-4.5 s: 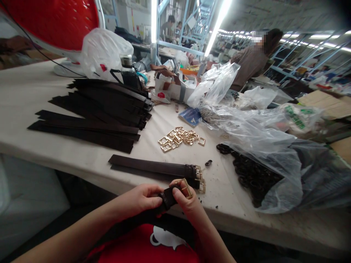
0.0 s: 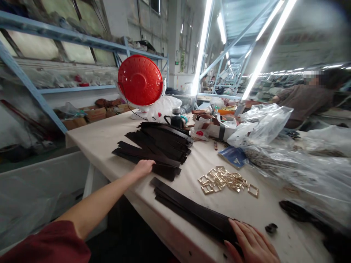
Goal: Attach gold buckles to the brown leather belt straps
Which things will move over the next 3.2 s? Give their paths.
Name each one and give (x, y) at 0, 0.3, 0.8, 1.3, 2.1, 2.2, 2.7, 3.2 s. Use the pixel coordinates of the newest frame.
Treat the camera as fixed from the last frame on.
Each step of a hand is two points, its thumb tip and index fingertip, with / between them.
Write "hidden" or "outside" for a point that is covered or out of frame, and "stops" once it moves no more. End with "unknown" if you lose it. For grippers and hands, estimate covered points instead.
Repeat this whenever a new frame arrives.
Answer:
brown leather strap: (147, 164) (140, 181) (212, 241) (215, 226) (214, 243) (212, 250) (204, 257) (208, 237)
small dark keeper loop: (271, 229) (271, 229) (276, 227) (258, 217) (243, 225) (239, 227) (231, 234) (234, 223)
left hand: (155, 167)/(155, 164) (168, 184)/(165, 179) (229, 242)/(223, 246) (237, 227)/(232, 232) (232, 243)/(230, 253) (232, 247)/(229, 258) (230, 245)/(224, 252) (230, 237)/(224, 227)

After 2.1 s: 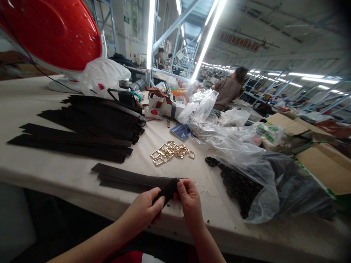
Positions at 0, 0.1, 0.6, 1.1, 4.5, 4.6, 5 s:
brown leather strap: (154, 204) (151, 210) (142, 219) (147, 202) hidden (168, 204) (153, 229)
small dark keeper loop: (177, 182) (174, 184) (167, 192) (170, 183) hidden hidden hidden
gold buckle: (191, 155) (191, 155) (191, 155) (191, 155) hidden (167, 199) (163, 205)
left hand: (166, 198)/(165, 206) (167, 201)/(164, 210) (165, 200)/(160, 207) (165, 194)/(164, 188) unknown
right hand: (179, 183)/(178, 187) (177, 186)/(177, 186) (173, 191)/(169, 183) (167, 186)/(164, 184) unknown

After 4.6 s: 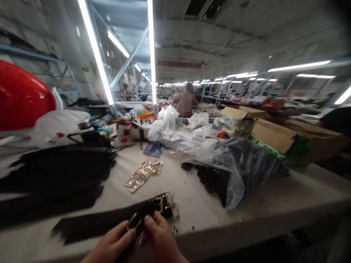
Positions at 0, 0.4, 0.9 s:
brown leather strap: (133, 232) outside (125, 243)
gold buckle: (136, 228) (131, 235) (129, 226)
right hand: (143, 219)/(142, 218) (145, 222)/(142, 227) (138, 225)/(139, 223)

